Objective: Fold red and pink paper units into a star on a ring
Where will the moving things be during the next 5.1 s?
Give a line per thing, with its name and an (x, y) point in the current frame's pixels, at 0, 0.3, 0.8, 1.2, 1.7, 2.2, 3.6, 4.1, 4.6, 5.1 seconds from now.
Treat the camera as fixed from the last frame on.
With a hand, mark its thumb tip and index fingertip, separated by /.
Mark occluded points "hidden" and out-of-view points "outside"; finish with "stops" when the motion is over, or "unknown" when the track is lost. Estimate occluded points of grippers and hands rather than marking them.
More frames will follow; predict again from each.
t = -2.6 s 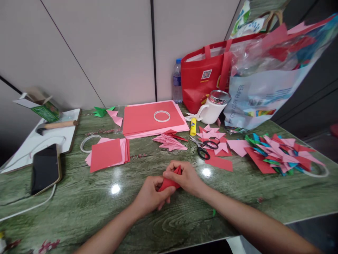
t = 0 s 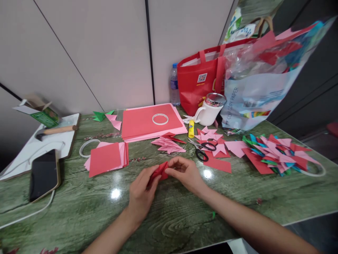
folded red paper unit: (162, 171) (164, 171) (164, 172) (161, 171) (161, 171) (163, 170) (164, 177) (160, 179) (160, 181) (159, 170)
left hand: (158, 176)/(160, 168) (157, 178)/(163, 169) (155, 181)/(166, 171) (158, 175)/(159, 168) (156, 175)/(160, 170) (157, 179)/(163, 174) (160, 176)/(166, 175) (163, 175)/(163, 177) (166, 176)/(168, 180) (164, 176)/(164, 174)
right hand: (165, 171)/(168, 168) (166, 168)/(169, 168) (168, 166)/(170, 169) (163, 174)/(166, 172) (162, 176)/(165, 174) (162, 178)/(164, 171) (164, 179)/(155, 176) (162, 175)/(163, 174) (162, 176)/(158, 170) (164, 173)/(161, 166)

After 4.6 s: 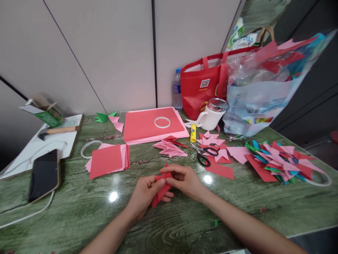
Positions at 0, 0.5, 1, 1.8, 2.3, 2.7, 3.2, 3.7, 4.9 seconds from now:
folded red paper unit: (163, 185) (162, 174) (162, 172) (186, 146) (171, 149) (161, 144) stops
red square paper sheet: (106, 161) (106, 161) (106, 161) (106, 157) (106, 156) (133, 155) (161, 166) (160, 171) (163, 169)
left hand: (168, 180)/(170, 184) (166, 180)/(166, 178) (171, 185)/(166, 183) (126, 164)/(114, 163) (112, 160)/(110, 160) (119, 164)/(127, 150) (142, 179)/(161, 169) (152, 166)/(154, 157) (150, 166)/(161, 164)
right hand: (164, 181)/(160, 173) (167, 177)/(163, 169) (167, 175)/(165, 168) (182, 154)/(185, 149) (176, 157)/(176, 151) (176, 157)/(180, 157) (174, 162)/(181, 165) (172, 166)/(171, 163) (170, 168)/(174, 168)

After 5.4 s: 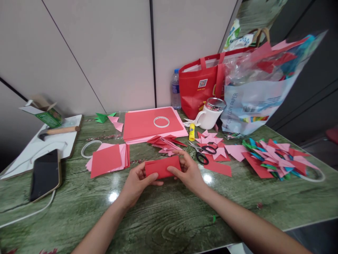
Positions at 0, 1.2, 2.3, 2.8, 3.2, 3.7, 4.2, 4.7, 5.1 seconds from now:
right hand: (168, 168)/(172, 157) (168, 168)/(171, 163) (168, 168)/(171, 162) (167, 169)/(171, 163) (167, 170)/(170, 164) (167, 170)/(171, 165) (167, 169)/(173, 160) (164, 174)/(171, 174) (163, 178)/(170, 175)

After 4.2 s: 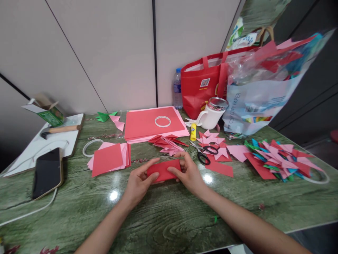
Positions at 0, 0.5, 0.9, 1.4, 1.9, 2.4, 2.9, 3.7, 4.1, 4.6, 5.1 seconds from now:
red square paper sheet: (164, 171) (164, 170) (164, 170) (161, 168) (155, 164) (159, 170) (162, 168) (164, 162) (162, 163) (162, 170) (167, 161)
left hand: (160, 173)/(159, 160) (159, 174)/(162, 167) (161, 175)/(164, 168) (163, 176)/(159, 163) (156, 171)/(152, 158) (158, 177)/(158, 168) (156, 178)/(158, 162) (149, 161)/(156, 165) (151, 163)/(156, 160) (151, 163)/(147, 160) (151, 163)/(146, 162)
right hand: (169, 168)/(174, 160) (165, 174)/(173, 173) (164, 178)/(172, 174) (166, 172)/(169, 168) (173, 164)/(173, 162) (164, 176)/(163, 173) (168, 173)/(170, 166) (179, 155)/(170, 156) (175, 160)/(170, 154) (169, 173)/(171, 150) (172, 165)/(168, 155)

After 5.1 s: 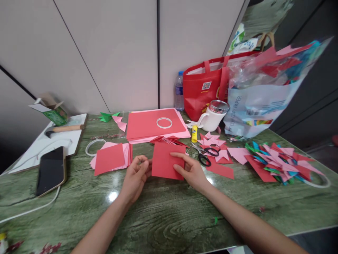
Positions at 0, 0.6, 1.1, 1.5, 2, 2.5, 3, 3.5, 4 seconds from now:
red square paper sheet: (168, 161) (170, 162) (168, 165) (165, 168) (169, 172) (168, 171) (169, 174) (168, 178) (169, 179)
left hand: (153, 163)/(149, 161) (160, 175)/(163, 174) (161, 171)/(156, 153) (162, 172)/(160, 168) (165, 175)/(164, 170) (161, 170)/(162, 166) (162, 171)/(162, 168) (163, 174)/(162, 171) (163, 173)/(162, 172)
right hand: (174, 165)/(170, 155) (174, 166)/(172, 155) (171, 172)/(170, 158) (173, 167)/(171, 161) (167, 177)/(169, 170) (172, 171)/(173, 167) (170, 173)/(169, 170) (168, 174)/(169, 171) (166, 181)/(167, 167)

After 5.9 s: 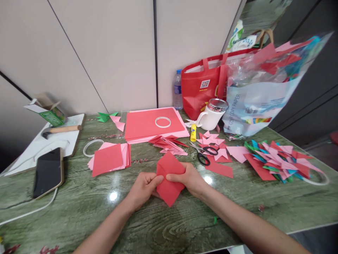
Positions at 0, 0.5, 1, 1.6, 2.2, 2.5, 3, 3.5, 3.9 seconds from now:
red square paper sheet: (170, 179) (171, 177) (168, 181) (162, 189) (160, 194) (161, 193) (162, 195) (163, 195) (164, 201)
left hand: (167, 178)/(165, 190) (167, 180)/(167, 188) (159, 172)/(147, 186) (161, 172)/(163, 183) (159, 173)/(159, 185) (161, 174)/(161, 185) (163, 176)/(163, 186) (164, 176)/(164, 187) (167, 182)/(160, 195)
right hand: (167, 178)/(167, 171) (168, 175)/(168, 169) (165, 182)/(164, 174) (166, 173)/(164, 169) (166, 183)/(156, 173) (165, 181)/(157, 173) (164, 177)/(160, 172) (163, 180)/(159, 172) (162, 176)/(162, 181)

